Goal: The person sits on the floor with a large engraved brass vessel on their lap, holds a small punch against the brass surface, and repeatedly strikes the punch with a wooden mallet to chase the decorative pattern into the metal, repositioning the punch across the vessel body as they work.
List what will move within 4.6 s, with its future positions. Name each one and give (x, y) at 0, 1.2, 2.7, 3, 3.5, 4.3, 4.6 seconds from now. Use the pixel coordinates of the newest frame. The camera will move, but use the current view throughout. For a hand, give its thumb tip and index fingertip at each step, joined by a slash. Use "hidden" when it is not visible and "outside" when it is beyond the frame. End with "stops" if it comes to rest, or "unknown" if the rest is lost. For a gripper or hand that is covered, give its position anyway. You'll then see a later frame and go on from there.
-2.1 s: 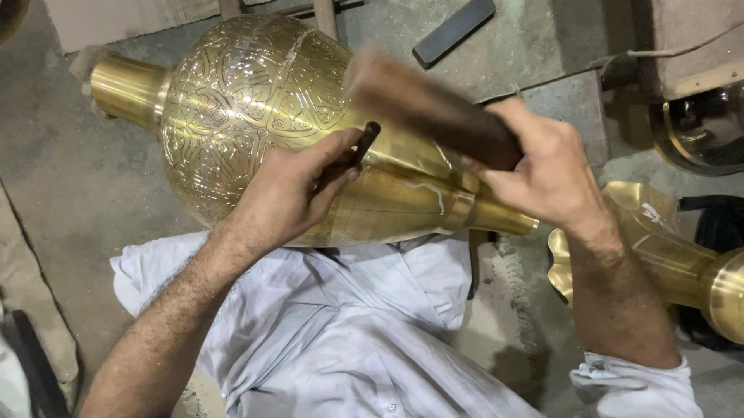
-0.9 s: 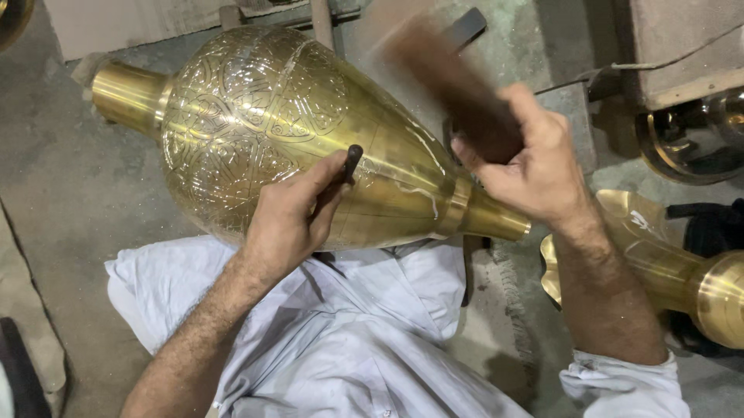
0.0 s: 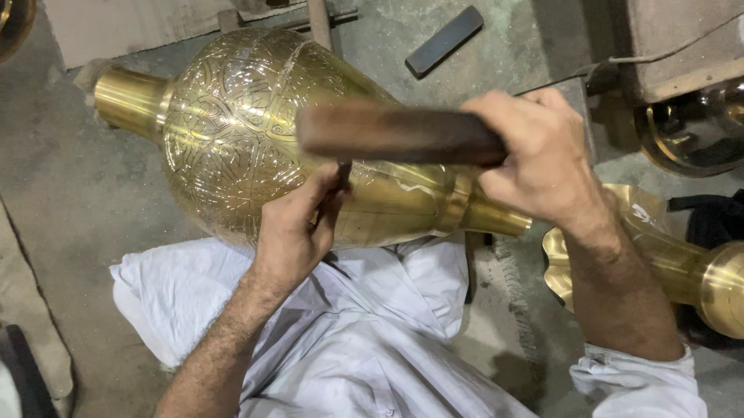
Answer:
wooden mallet: (407, 134) (413, 149) (425, 97) (386, 121) (388, 55) (346, 87) (365, 60)
small dark metal punch: (343, 175) (337, 197) (334, 154) (336, 161) (337, 150) stops
left hand: (341, 197)/(340, 162) (342, 205)/(337, 190) (344, 173)/(328, 141) (336, 175)/(325, 147) (340, 173)/(333, 136) stops
right hand: (466, 154)/(465, 121) (471, 166)/(464, 123) (469, 145)/(481, 107) (458, 138)/(448, 85) (436, 116)/(454, 78) (427, 125)/(420, 74) (411, 120)/(423, 81)

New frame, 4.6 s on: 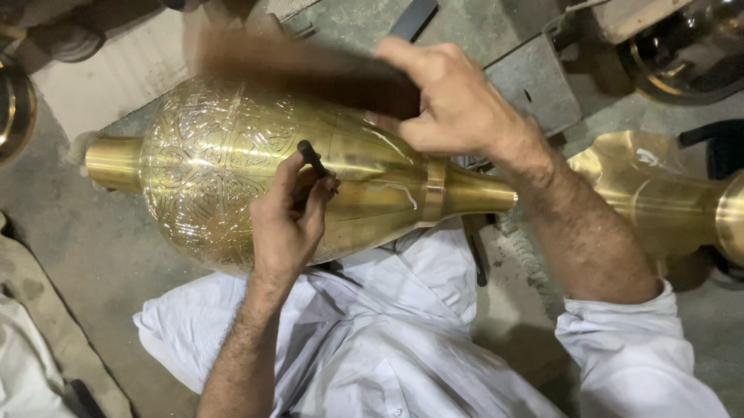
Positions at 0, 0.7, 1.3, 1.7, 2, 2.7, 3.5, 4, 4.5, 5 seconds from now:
wooden mallet: (316, 74) (394, 59) (381, 114) (407, 134) (495, 110) (536, 131) (450, 174) (500, 175) (544, 161) (481, 184)
small dark metal punch: (314, 160) (338, 156) (341, 156) (351, 163) (361, 166) (371, 169) (375, 178) (377, 184) (380, 179) (387, 188)
left hand: (324, 182)/(307, 153) (339, 184)/(332, 148) (342, 185)/(337, 152) (348, 185)/(350, 152) (353, 191)/(363, 159) (355, 193)/(366, 167) (354, 196)/(375, 169) (353, 200)/(378, 174) (356, 196)/(381, 169) (362, 202)/(388, 177)
right hand: (376, 120)/(376, 81) (415, 118)/(411, 73) (437, 126)/(431, 97) (449, 151)/(451, 120) (451, 168)/(458, 147) (469, 182)/(485, 165) (460, 201)/(481, 181) (458, 201)/(475, 193) (460, 205)/(477, 194) (458, 217)/(472, 200)

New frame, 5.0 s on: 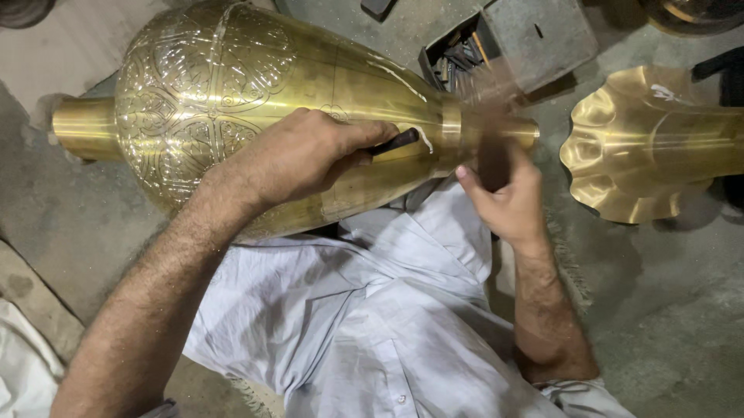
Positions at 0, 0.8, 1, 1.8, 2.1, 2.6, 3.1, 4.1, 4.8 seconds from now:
wooden mallet: (491, 134) (523, 137) (469, 145) (526, 139) (448, 161) (458, 151) (507, 144) (456, 146) (437, 145)
small dark metal punch: (394, 143) (386, 146) (390, 144) (390, 152) (382, 156) (382, 157) (380, 158) (373, 161) (360, 162)
left hand: (368, 160)/(394, 130) (356, 160)/(384, 134) (360, 162)/(387, 138) (362, 169)/(389, 143) (356, 166)/(384, 146) (355, 171)/(381, 148) (354, 173)/(380, 148) (344, 177)/(372, 151) (339, 178)/(366, 145)
right hand: (467, 172)/(482, 152) (462, 171)/(475, 161) (462, 171)/(478, 158) (451, 176)/(468, 156) (449, 176)/(465, 160) (446, 178)/(463, 160) (449, 174)/(468, 157) (451, 175)/(465, 152) (459, 163)/(473, 139)

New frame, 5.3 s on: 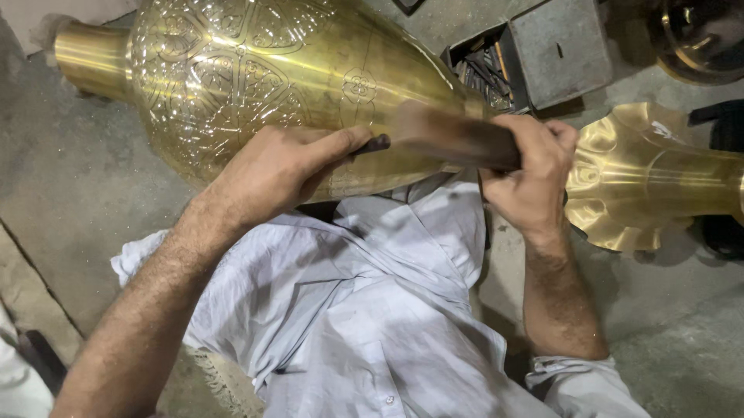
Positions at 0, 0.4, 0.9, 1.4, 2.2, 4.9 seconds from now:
wooden mallet: (460, 137) (441, 132) (447, 129) (466, 111) (415, 142) (421, 2)
small dark metal punch: (371, 146) (355, 152) (346, 158) (342, 162) (319, 211) (334, 114)
left hand: (330, 168)/(367, 133) (335, 170)/(360, 134) (339, 172)/(346, 138) (335, 178)/(335, 152) (334, 185)/(323, 165) (342, 138)/(329, 106)
right hand: (474, 152)/(499, 126) (474, 145)/(487, 120) (504, 128)/(499, 98) (497, 104)/(487, 81) (471, 111)/(466, 85) (460, 33)/outside

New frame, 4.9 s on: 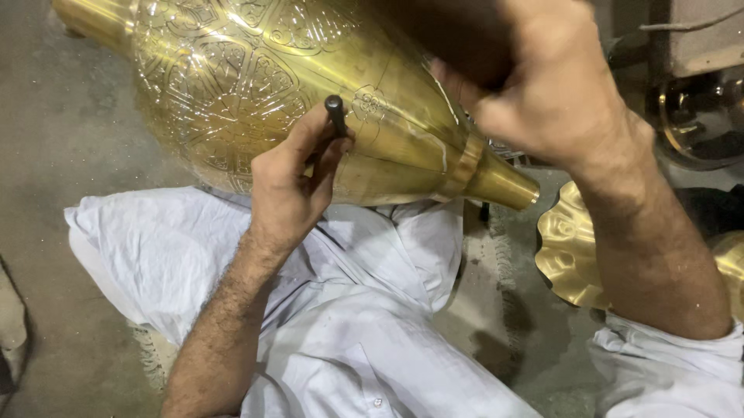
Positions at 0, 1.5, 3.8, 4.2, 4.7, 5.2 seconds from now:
wooden mallet: (448, 33) (462, 38) (391, 114) (426, 109) (407, 150) (408, 159)
small dark metal punch: (337, 117) (341, 126) (318, 160) (345, 139) (323, 170) hidden
left hand: (340, 143)/(334, 109) (345, 148)/(340, 118) (343, 152)/(340, 136) (337, 161)/(341, 144) (338, 167)/(346, 148) (331, 174)/(349, 153)
right hand: (478, 72)/(460, 15) (488, 101)/(463, 48) (506, 139)/(491, 97) (480, 141)/(492, 102) (472, 163)/(483, 132) (463, 172)/(472, 145)

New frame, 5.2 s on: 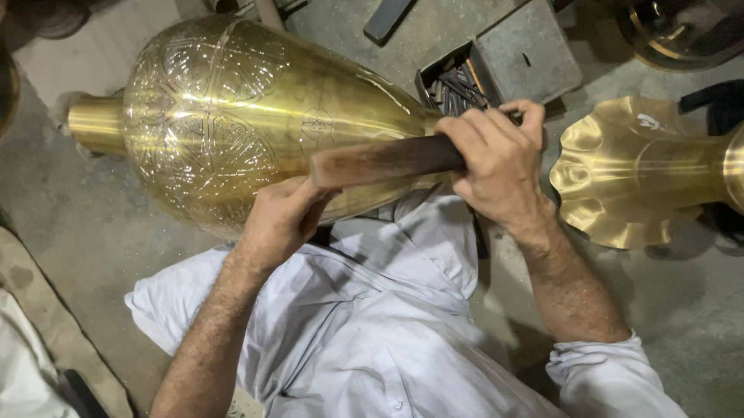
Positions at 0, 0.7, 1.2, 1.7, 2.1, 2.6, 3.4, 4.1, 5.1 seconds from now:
wooden mallet: (393, 160) (399, 168) (411, 178) (457, 181) (431, 197) (433, 177) (442, 154) (427, 164) (467, 127)
small dark metal punch: hidden hidden (335, 193) (355, 190) (336, 178) (347, 150) (368, 168) (365, 172) (361, 168)
left hand: (329, 197)/(337, 173) (321, 198)/(336, 175) (316, 203)/(342, 176) (314, 208)/(344, 182) (310, 198)/(331, 169) (329, 178)/(345, 144) (340, 183)/(365, 158) (340, 189)/(362, 164) (333, 185)/(354, 162)
right hand: (450, 155)/(444, 127) (450, 169)/(450, 144) (439, 178)/(448, 153) (431, 184)/(435, 161) (423, 212)/(432, 194) (427, 223)/(440, 200) (444, 191)/(460, 173) (437, 191)/(454, 174) (441, 178)/(460, 156)

